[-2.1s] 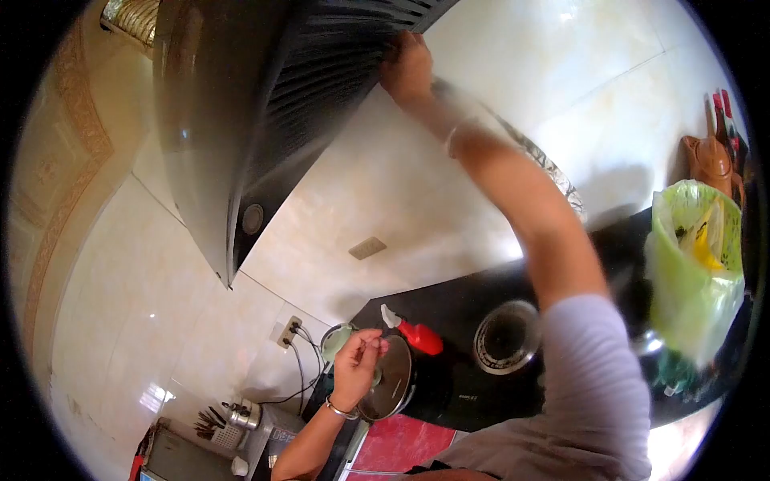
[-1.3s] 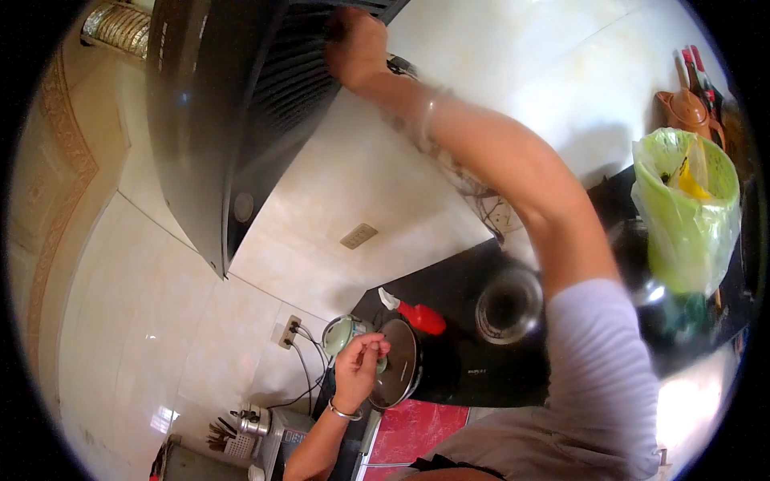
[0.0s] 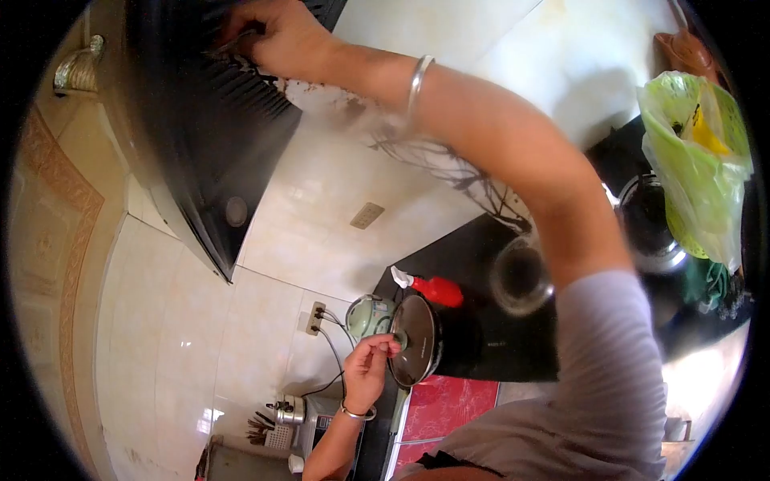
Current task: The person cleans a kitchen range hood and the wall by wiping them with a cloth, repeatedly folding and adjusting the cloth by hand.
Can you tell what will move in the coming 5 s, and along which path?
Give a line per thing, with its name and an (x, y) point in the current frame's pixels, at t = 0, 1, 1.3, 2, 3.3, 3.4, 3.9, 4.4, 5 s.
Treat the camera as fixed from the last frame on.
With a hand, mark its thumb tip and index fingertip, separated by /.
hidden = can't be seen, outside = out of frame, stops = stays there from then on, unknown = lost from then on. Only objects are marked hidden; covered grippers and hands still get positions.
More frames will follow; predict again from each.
white patterned cloth: (415, 154) (468, 216) (486, 232) (458, 217) (430, 72) (432, 50) (424, 121) (426, 58) (447, 62)
left hand: (383, 345)/(391, 337) (383, 242)/(388, 233) (425, 214)/(431, 213) (399, 210)/(401, 212) (372, 242)/(374, 238) (369, 256)/(371, 251) (363, 289)/(366, 287) (368, 308)/(371, 302) (368, 319)/(369, 315)
right hand: (233, 46)/(223, 43) (339, 132)/(334, 124) (381, 160)/(377, 151) (415, 166)/(401, 157) (331, 22)/(326, 21) (325, 21)/(322, 19) (319, 22)/(322, 16) (319, 18)/(324, 9) (318, 31)/(319, 28)

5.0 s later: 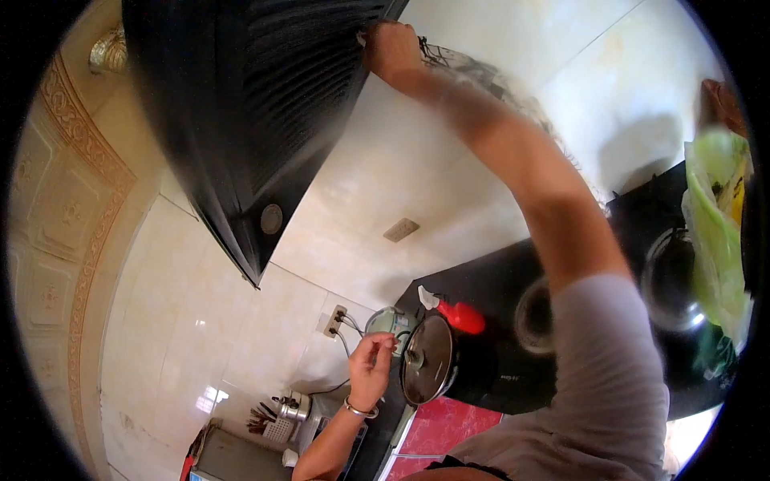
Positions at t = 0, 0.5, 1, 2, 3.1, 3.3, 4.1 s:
white patterned cloth: (499, 91) (469, 95) (480, 225) (513, 235) (531, 309) (536, 322) (533, 260)
left hand: (389, 343)/(390, 339) (388, 354)/(392, 349) (384, 373)/(388, 369) (401, 375)/(405, 370) (459, 278)/(464, 281) (445, 267)/(451, 269) (437, 268)/(443, 261)
right hand: (370, 45)/(371, 41) (334, 57)/(321, 49) (289, 82)/(272, 71) (354, 97)/(352, 90) (484, 228)/(480, 224) (487, 262)/(486, 257) (483, 157)/(484, 148)

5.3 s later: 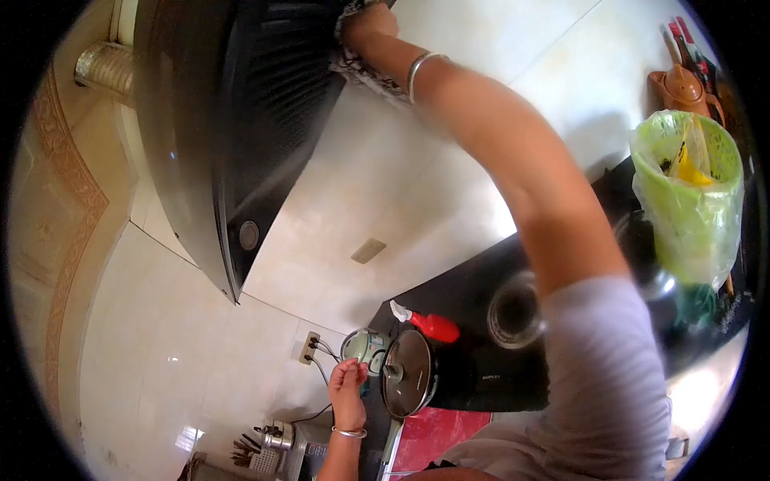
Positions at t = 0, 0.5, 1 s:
white patterned cloth: (373, 79) (402, 252) (394, 108)
left hand: (352, 367)/(355, 362) (348, 395)/(351, 392) (350, 396)/(353, 395)
right hand: (344, 18)/(346, 17) (255, 75)/(254, 54) (275, 95)/(271, 78)

